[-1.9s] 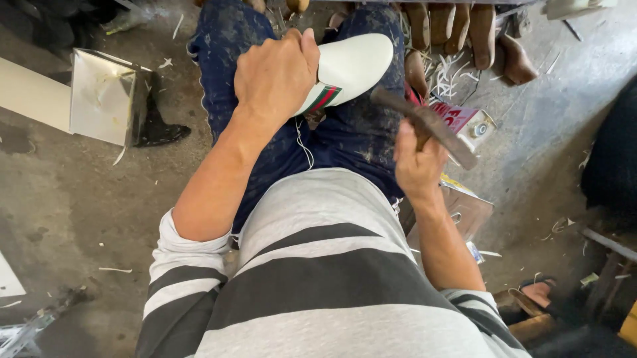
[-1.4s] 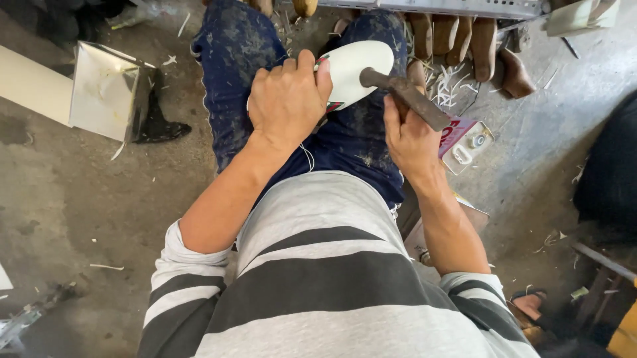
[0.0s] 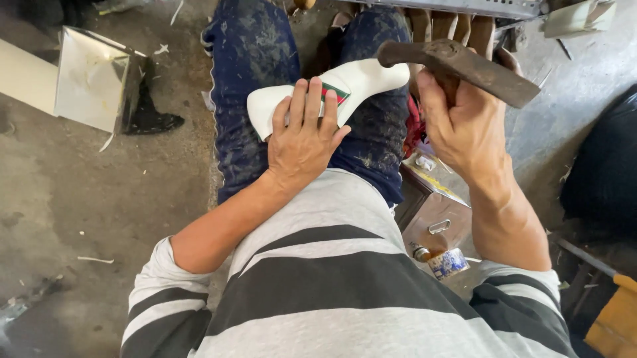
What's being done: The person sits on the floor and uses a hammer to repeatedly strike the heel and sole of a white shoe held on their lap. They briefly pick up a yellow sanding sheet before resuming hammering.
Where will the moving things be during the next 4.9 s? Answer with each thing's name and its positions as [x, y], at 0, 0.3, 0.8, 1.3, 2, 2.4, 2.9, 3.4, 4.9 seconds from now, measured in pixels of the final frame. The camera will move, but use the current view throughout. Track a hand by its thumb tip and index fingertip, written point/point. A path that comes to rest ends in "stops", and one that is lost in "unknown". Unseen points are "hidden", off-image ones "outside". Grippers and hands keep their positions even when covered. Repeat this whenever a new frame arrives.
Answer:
white shoe with green and red stripes on a wooden last: [325, 96] [324, 99] [328, 102] [325, 89] [339, 68] [336, 70] stops
cobbler's hammer with a wooden handle: [448, 62] [446, 39] [418, 20] [418, 12] [440, 97] [455, 47] [453, 15] [423, 56] [458, 36]
left hand: [349, 123]/[331, 94] [342, 129]/[330, 102] [342, 130]/[334, 106] [350, 124]/[327, 85] [340, 49]/[321, 57] [337, 55]/[320, 62] [337, 55]/[322, 62] [331, 45]/[314, 56] [336, 50]/[317, 63]
right hand: [425, 74]/[436, 94] [414, 62]/[419, 66] [397, 49]/[419, 67] [397, 36]/[426, 55] [419, 98]/[413, 128] [433, 57]/[428, 70] [431, 26]/[439, 41] [405, 68]/[425, 99] [434, 49]/[433, 71]

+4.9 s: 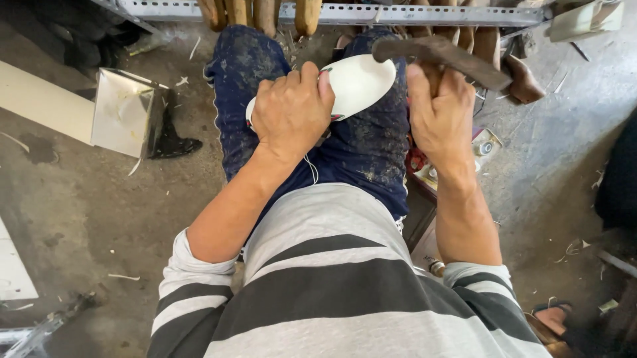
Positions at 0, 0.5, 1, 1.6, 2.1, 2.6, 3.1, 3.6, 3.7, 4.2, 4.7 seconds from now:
white shoe with green and red stripes on a wooden last: [323, 92] [324, 92] [320, 80] [323, 93] [325, 103] [322, 121] [336, 115] [339, 115] [342, 113] [332, 121] [321, 108]
cobbler's hammer with a wooden handle: [436, 55] [396, 134] [436, 122] [436, 132] [406, 111] [418, 84] [472, 73] [417, 106] [409, 119] [432, 153] [385, 170]
left hand: [325, 75]/[309, 87] [317, 57]/[302, 67] [281, 46]/[310, 4] [341, 81]/[317, 74] [346, 122]/[325, 84] [346, 134]/[329, 115] [339, 128]/[321, 87] [349, 127]/[330, 93] [346, 127]/[326, 93] [338, 105]/[328, 91] [324, 84]/[319, 58]
right hand: [415, 68]/[417, 87] [377, 139]/[386, 127] [414, 121]/[407, 124] [419, 136]/[420, 131] [390, 117]/[409, 84] [403, 103]/[422, 108] [427, 91]/[437, 86] [399, 111]/[414, 92] [391, 122]/[391, 100] [415, 153]/[415, 135] [377, 174]/[377, 179]

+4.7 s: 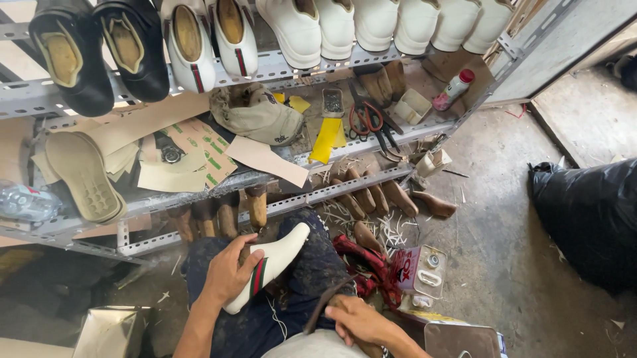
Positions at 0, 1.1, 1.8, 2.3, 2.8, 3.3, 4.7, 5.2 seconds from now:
white shoe with green and red stripes on a wooden last: [264, 267] [261, 260] [262, 258] [261, 263] [260, 267] [263, 267] [261, 253] [254, 266]
cobbler's hammer with a wooden handle: [331, 299] [312, 294] [312, 294] [321, 300] [375, 258] [330, 241] [345, 209] [337, 240]
left hand: [259, 250]/[256, 236] [252, 244]/[253, 235] [251, 240]/[255, 230] [289, 261]/[286, 230] [310, 256]/[290, 242] [310, 252]/[288, 242] [307, 242]/[290, 234] [272, 280]/[263, 257]

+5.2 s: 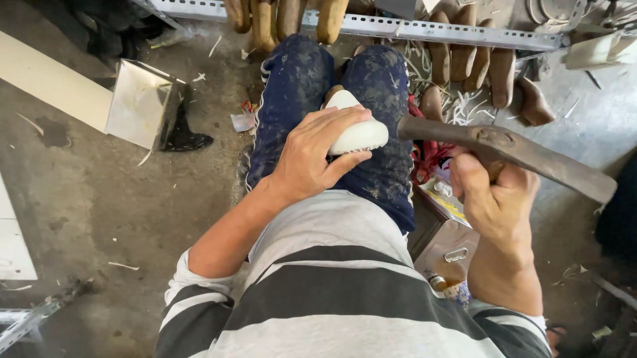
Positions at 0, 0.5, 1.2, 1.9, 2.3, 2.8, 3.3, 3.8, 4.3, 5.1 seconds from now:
white shoe with green and red stripes on a wooden last: [350, 124] [344, 124] [350, 116] [352, 114] [353, 114] [348, 116] [320, 137] [299, 136] [287, 131] [272, 130]
cobbler's hammer with a wooden handle: [490, 145] [482, 149] [457, 126] [486, 121] [497, 107] [467, 116] [433, 142] [406, 136] [406, 130] [389, 138]
left hand: [368, 154]/[366, 117] [373, 153]/[365, 117] [407, 143]/[397, 115] [407, 136]/[398, 110] [404, 133]/[396, 108] [388, 128]/[386, 102] [337, 162]/[337, 129] [311, 158]/[315, 130] [288, 148]/[293, 116] [201, 127]/[218, 97]
right hand: [465, 153]/[454, 177] [437, 165]/[445, 143] [448, 137]/[463, 173] [445, 136]/[462, 165] [477, 118]/[466, 145] [454, 125]/[445, 138] [412, 152]/[415, 162] [373, 158]/[378, 140] [368, 144]/[368, 185] [379, 142]/[371, 163]

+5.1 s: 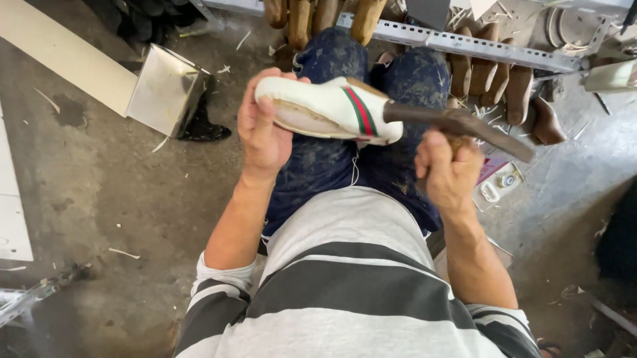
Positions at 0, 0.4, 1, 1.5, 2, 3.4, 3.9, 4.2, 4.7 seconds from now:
white shoe with green and red stripes on a wooden last: [330, 109] [371, 104] [379, 111] [380, 112] [410, 105] [379, 119] [398, 109] [398, 112] [391, 106]
cobbler's hammer with a wooden handle: [456, 123] [529, 120] [537, 147] [494, 131] [511, 140] [540, 146] [523, 152] [499, 133] [468, 86]
left hand: [264, 99]/[279, 72] [311, 120]/[309, 95] [442, 128]/[441, 53] [434, 129]/[446, 53] [458, 129]/[455, 72] [393, 218]/[366, 154] [392, 127]/[397, 92] [404, 132]/[393, 84] [408, 127]/[388, 89]
right hand: [437, 129]/[426, 150] [501, 125]/[487, 135] [514, 144]/[498, 150] [479, 135]/[473, 165] [495, 141]/[486, 150] [517, 142]/[498, 158] [501, 153]/[488, 154] [484, 135]/[473, 135] [457, 100]/[458, 109]

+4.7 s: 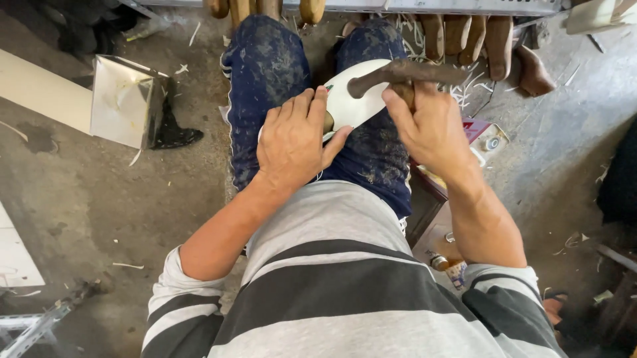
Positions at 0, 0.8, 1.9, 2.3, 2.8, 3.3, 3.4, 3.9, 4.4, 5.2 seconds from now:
white shoe with green and red stripes on a wooden last: [328, 107] [333, 107] [338, 101] [335, 111] [336, 114] [333, 109] [331, 109] [334, 106] [329, 110] [316, 98]
cobbler's hammer with a wooden handle: [403, 76] [406, 120] [407, 112] [396, 155] [416, 106] [409, 90] [426, 85] [405, 100] [393, 159] [437, 108]
left hand: [351, 127]/[322, 89] [344, 121]/[323, 89] [337, 110]/[318, 89] [334, 105]/[315, 97] [337, 114]/[319, 100] [340, 118]/[320, 93] [339, 117]/[319, 93] [335, 111]/[317, 93] [317, 86]/[302, 98] [297, 51]/[289, 86]
right hand: [393, 93]/[399, 101] [394, 130]/[401, 150] [392, 126]/[398, 148] [380, 148]/[383, 170] [399, 113]/[406, 109] [394, 104]/[403, 114] [403, 102]/[409, 114] [390, 116]/[402, 131] [376, 165]/[380, 154] [420, 114]/[416, 119]

